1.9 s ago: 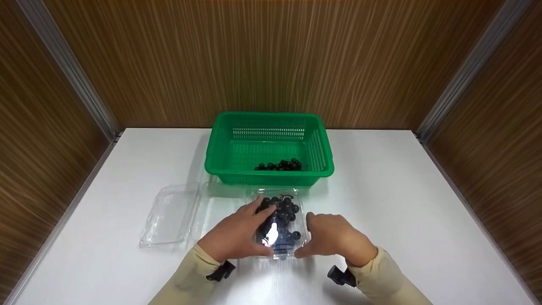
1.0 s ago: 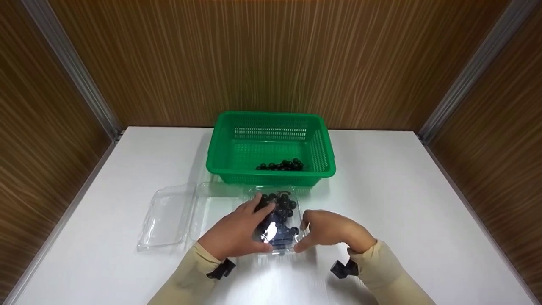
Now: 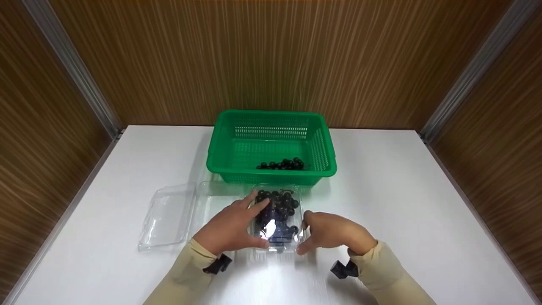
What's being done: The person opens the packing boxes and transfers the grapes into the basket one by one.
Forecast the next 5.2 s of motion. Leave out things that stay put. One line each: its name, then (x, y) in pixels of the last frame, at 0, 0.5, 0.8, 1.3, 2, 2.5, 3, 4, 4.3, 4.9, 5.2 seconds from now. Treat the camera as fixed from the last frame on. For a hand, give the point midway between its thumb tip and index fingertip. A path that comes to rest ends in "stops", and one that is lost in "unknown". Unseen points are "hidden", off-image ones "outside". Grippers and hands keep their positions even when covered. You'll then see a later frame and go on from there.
right hand: (305, 239) (305, 242) (305, 243) (306, 242) (305, 241) (305, 240) (303, 239) (302, 236) (302, 236) (298, 230) (298, 231)

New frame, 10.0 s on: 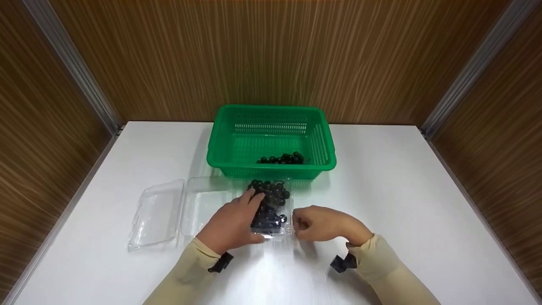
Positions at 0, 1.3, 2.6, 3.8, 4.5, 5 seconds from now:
right hand: (304, 230) (302, 218) stops

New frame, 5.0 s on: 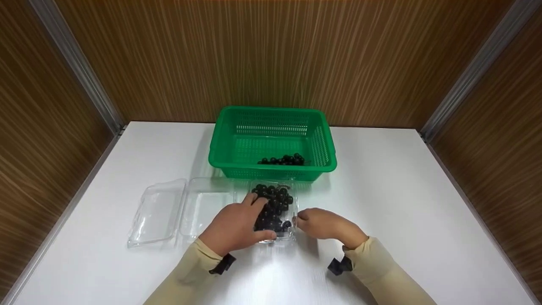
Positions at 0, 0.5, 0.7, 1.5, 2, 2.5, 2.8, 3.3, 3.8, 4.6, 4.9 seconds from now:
left hand: (276, 215) (275, 213) (274, 213) (274, 213) (273, 211) (273, 209) (273, 206) (273, 206) (274, 212) (274, 204) (274, 198)

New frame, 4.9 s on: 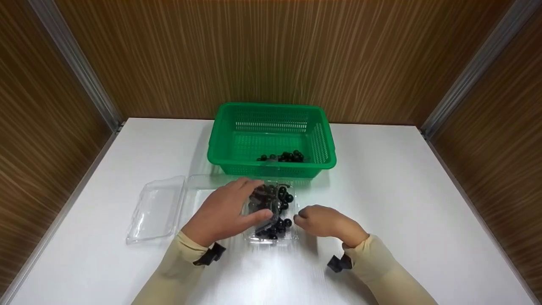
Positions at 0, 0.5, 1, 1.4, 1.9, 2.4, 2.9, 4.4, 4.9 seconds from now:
clear plastic clamshell box: (268, 211) (262, 211) (254, 210) stops
empty clear plastic clamshell box: (181, 207) (181, 207) (181, 207) (172, 206) (161, 205) stops
left hand: (272, 195) (255, 181) (236, 183) (246, 199) (250, 209) (248, 213) (248, 215) (246, 224) (245, 224)
right hand: (306, 220) (307, 219) (306, 220) (306, 219) (305, 219) (305, 208) (294, 203) (282, 222) (279, 224)

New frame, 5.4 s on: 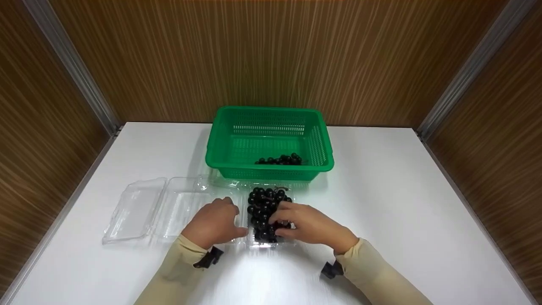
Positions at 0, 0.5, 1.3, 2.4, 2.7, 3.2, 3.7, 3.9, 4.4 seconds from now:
bunch of dark grapes: (268, 213) (270, 214) (271, 213) (271, 212) (270, 210) (271, 208) (273, 203) stops
right hand: (277, 228) (279, 229) (279, 229) (282, 216) (284, 210) (287, 198) (289, 193) (291, 190) (292, 188)

